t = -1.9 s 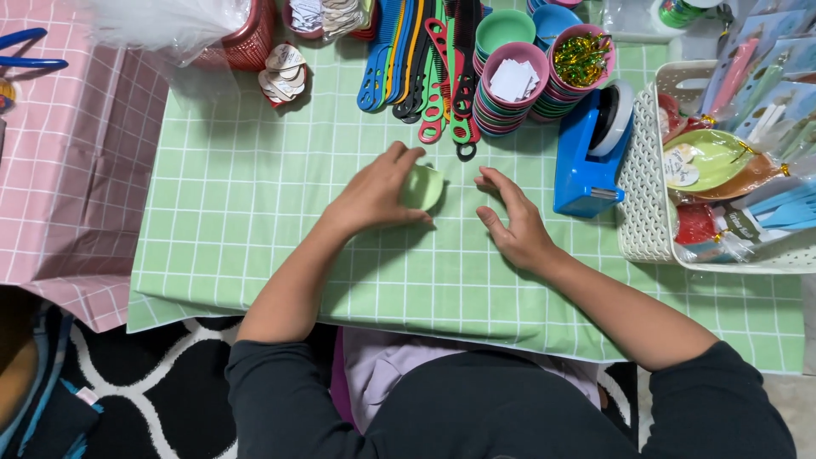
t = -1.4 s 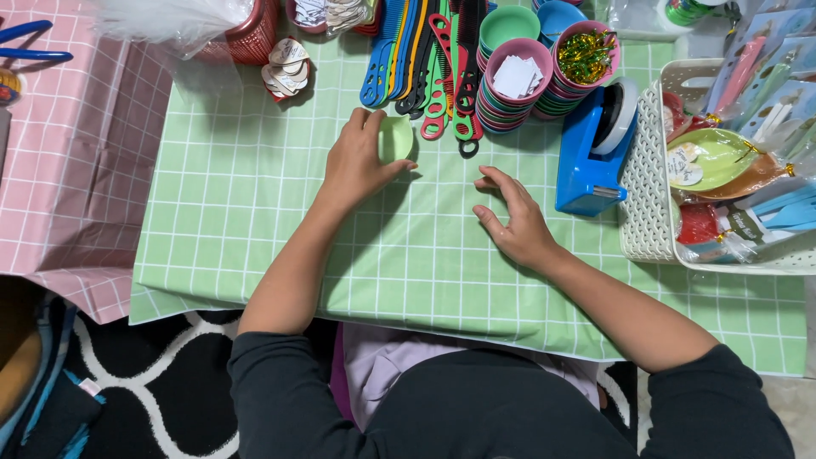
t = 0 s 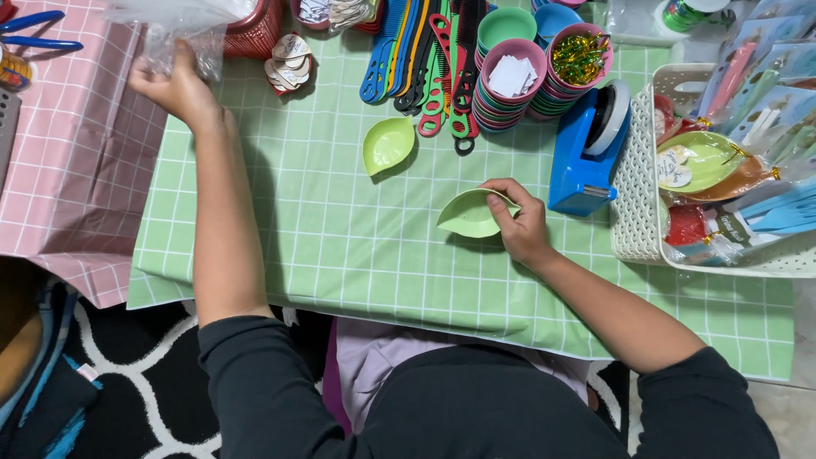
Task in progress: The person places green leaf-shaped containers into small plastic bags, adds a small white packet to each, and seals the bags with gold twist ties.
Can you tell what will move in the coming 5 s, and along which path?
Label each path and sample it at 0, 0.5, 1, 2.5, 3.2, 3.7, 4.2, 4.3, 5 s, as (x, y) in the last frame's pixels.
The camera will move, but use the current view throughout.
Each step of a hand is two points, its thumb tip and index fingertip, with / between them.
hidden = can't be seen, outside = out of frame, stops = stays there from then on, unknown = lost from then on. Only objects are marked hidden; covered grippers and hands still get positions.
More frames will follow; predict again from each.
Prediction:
green leaf-shaped dish: (474, 213) (470, 218) (476, 216) (476, 214) (482, 233) (474, 251) (505, 211) (526, 192) (500, 202)
small clear plastic bag: (179, 45) (215, 39) (279, 30) (440, 148) (442, 202) (443, 223) (456, 239) (461, 240) (459, 250)
right hand: (491, 195)/(481, 189) (487, 196)/(475, 191) (485, 194)/(479, 190) (484, 191)/(476, 186) (483, 210)/(472, 208) (468, 226)/(459, 226) (518, 185)/(503, 184) (551, 169)/(532, 166) (505, 172)/(495, 172)

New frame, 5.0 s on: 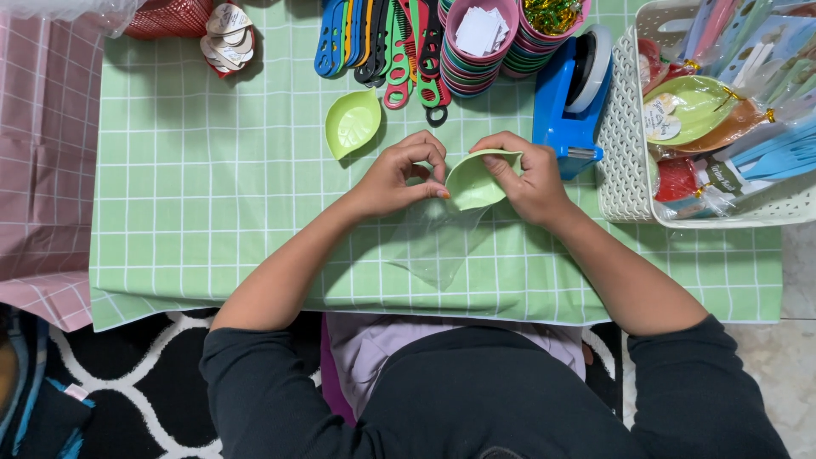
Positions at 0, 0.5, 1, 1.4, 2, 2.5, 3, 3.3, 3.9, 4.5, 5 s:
green leaf-shaped dish: (479, 180) (469, 163) (447, 169) (453, 172) (452, 181) (450, 182) (450, 185) (449, 185) (450, 185) stops
small clear plastic bag: (441, 236) (446, 219) (431, 204) (438, 211) (444, 215) (445, 214) (446, 215) (443, 216) (446, 211) stops
white heart-shaped tag: hidden hidden hidden hidden hidden (275, 14) (445, 141) (453, 153) (454, 164) (452, 171) (450, 176)
left hand: (452, 193)/(443, 179) (446, 169)/(437, 144) (435, 157)/(429, 130) (272, 58)/(279, 48) (223, 36)/(233, 10) (268, 28)/(278, 21) (430, 140)/(442, 129) (435, 147)/(444, 150) (437, 159)/(446, 154) (443, 162)/(442, 158) (443, 161)/(433, 154)
right hand: (482, 146)/(471, 146) (488, 148)/(494, 111) (464, 177)/(462, 131) (461, 164)/(461, 133) (460, 172)/(457, 141) (458, 176)/(453, 144) (458, 183)/(455, 140) (455, 187)/(454, 141) (454, 182)/(450, 145) (453, 178)/(447, 146) (455, 173)/(453, 147)

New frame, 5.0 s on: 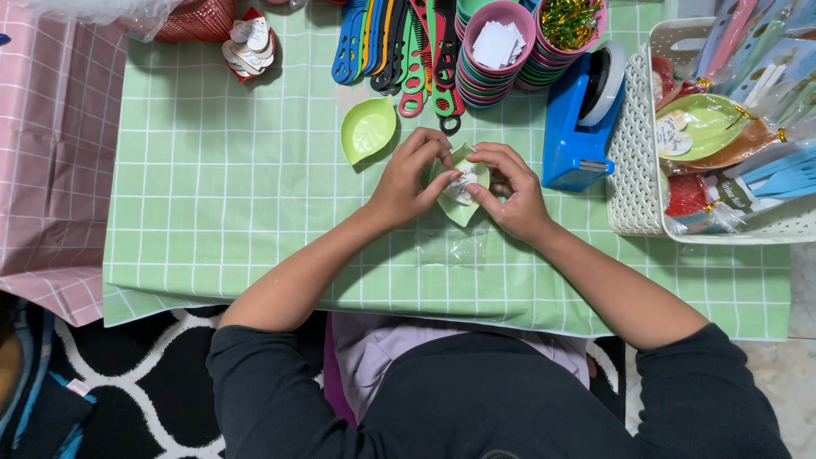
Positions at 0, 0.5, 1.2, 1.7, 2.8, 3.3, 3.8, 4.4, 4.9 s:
green leaf-shaped dish: (463, 189) (467, 191) (444, 213) (454, 210) (459, 213) (471, 232) (473, 225) (480, 243) (471, 226)
small clear plastic bag: (455, 215) (459, 212) (446, 214) (456, 213) (460, 215) (471, 233) (473, 228) (480, 245) (469, 232)
white heart-shaped tag: (463, 186) (467, 190) (442, 208) (453, 206) (455, 216) (471, 236) (473, 229) (478, 247) (473, 255)
left hand: (457, 172)/(447, 164) (451, 168)/(450, 150) (445, 161)/(437, 160) (458, 174)/(441, 131) (466, 180)/(462, 170) (469, 185)/(469, 182) (464, 183)/(469, 169) (463, 199)/(464, 174) (465, 199)/(472, 156)
right hand: (468, 184)/(467, 158) (486, 168)/(486, 143) (473, 182)/(476, 178) (478, 174)/(485, 174) (482, 167)/(467, 175) (480, 172)/(466, 191) (476, 176)/(462, 184) (448, 207)/(459, 211) (479, 182)/(457, 185)

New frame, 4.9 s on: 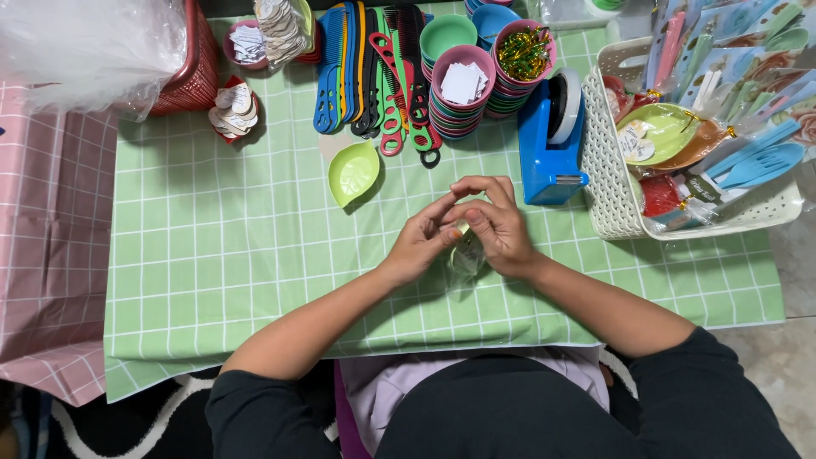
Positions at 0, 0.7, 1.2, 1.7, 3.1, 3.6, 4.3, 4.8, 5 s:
green leaf-shaped dish: (467, 252) (465, 288) (463, 257) (460, 253) (460, 235) (460, 244) (459, 249) (453, 266) (451, 259)
small clear plastic bag: (465, 259) (465, 288) (463, 258) (460, 257) (461, 241) (461, 248) (459, 254) (453, 268) (451, 262)
white heart-shaped tag: (473, 280) (467, 294) (465, 263) (462, 261) (463, 242) (464, 252) (463, 252) (453, 272) (451, 265)
gold twist tie: hidden hidden hidden hidden (447, 200) (449, 210) (446, 221) (446, 230) (443, 220)
left hand: (457, 228)/(458, 186) (470, 259)/(464, 253) (447, 226)/(457, 218) (445, 223)/(453, 214) (445, 209)/(444, 197) (447, 208)/(446, 194) (454, 224)/(433, 192) (451, 235)/(440, 198) (444, 224)/(434, 190)
right hand: (468, 211)/(448, 216) (446, 245)/(425, 245) (551, 50)/(533, 37) (536, 44)/(529, 35) (453, 202)/(452, 202) (451, 207)/(454, 214) (445, 228)/(450, 204) (444, 237)/(449, 229) (443, 224)/(447, 220)

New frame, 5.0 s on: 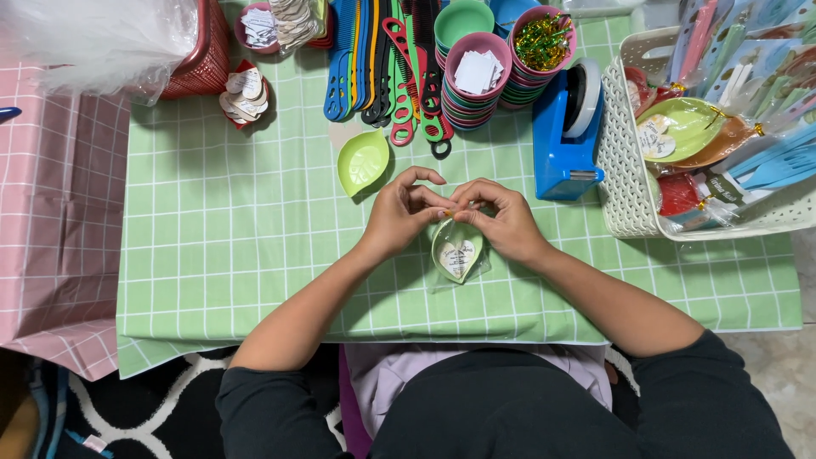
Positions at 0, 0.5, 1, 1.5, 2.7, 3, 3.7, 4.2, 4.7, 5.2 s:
green leaf-shaped dish: (456, 251) (459, 246) (464, 251) (466, 247) (444, 253) (449, 254) (445, 238) (445, 237) (446, 236) (449, 252)
small clear plastic bag: (456, 254) (459, 249) (463, 254) (466, 251) (444, 256) (449, 256) (444, 242) (446, 242) (446, 243) (449, 254)
white heart-shaped tag: (456, 258) (460, 252) (464, 257) (466, 253) (442, 261) (448, 264) (443, 244) (444, 249) (445, 254) (446, 258)
left hand: (451, 215)/(442, 181) (450, 207)/(438, 182) (453, 206)/(457, 202) (455, 209)/(453, 207) (456, 210)/(456, 209) (456, 214)/(458, 210) (461, 214)/(459, 204) (464, 215)/(458, 210) stops
right hand: (449, 215)/(454, 211) (455, 201)/(461, 202) (456, 205)/(460, 203) (459, 207)/(466, 205) (467, 209)/(464, 202) (466, 211)/(467, 208) (465, 204)/(463, 204) (468, 207)/(461, 204) (460, 209)/(457, 216) (475, 196)/(472, 206)

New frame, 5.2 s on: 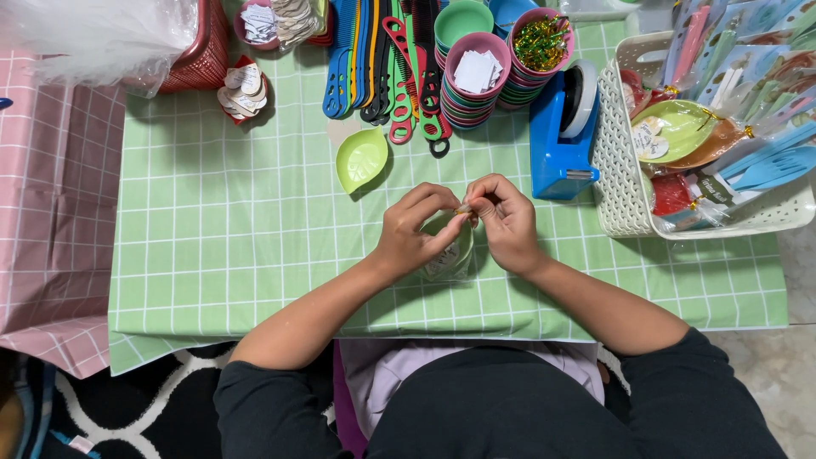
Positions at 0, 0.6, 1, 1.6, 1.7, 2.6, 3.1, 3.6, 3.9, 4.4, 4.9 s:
green leaf-shaped dish: (449, 249) (451, 248) (441, 237) (445, 228) (447, 227) (451, 232) (446, 233) (461, 235) (458, 232) (455, 236) (459, 260)
small clear plastic bag: (449, 251) (451, 250) (444, 240) (445, 231) (447, 230) (449, 236) (443, 238) (458, 240) (455, 236) (452, 239) (459, 263)
white heart-shaped tag: (446, 255) (445, 256) (441, 248) (440, 236) (442, 236) (449, 234) (447, 234) (460, 241) (457, 236) (452, 238) (458, 270)
gold twist tie: (465, 210) (465, 203) (450, 190) (454, 195) (454, 196) (460, 200) (458, 211) (462, 205) (462, 204) (461, 210) (457, 218)
left hand: (465, 211)/(459, 210) (461, 209)/(472, 203) (446, 195)/(456, 176) (451, 201)/(445, 186) (452, 202)/(448, 192) (454, 203)/(459, 193) (458, 211)/(451, 211) (454, 205)/(446, 209) (457, 207)/(448, 202) (457, 209)/(455, 209) (460, 212)/(457, 210)
right hand: (475, 194)/(472, 203) (469, 192)/(470, 196) (471, 187)/(469, 178) (458, 194)/(458, 184) (459, 195)/(459, 188) (459, 199)/(464, 198) (459, 206)/(467, 205) (471, 200)/(484, 213) (470, 201)/(484, 220) (464, 206)/(477, 225) (464, 217)/(485, 240)

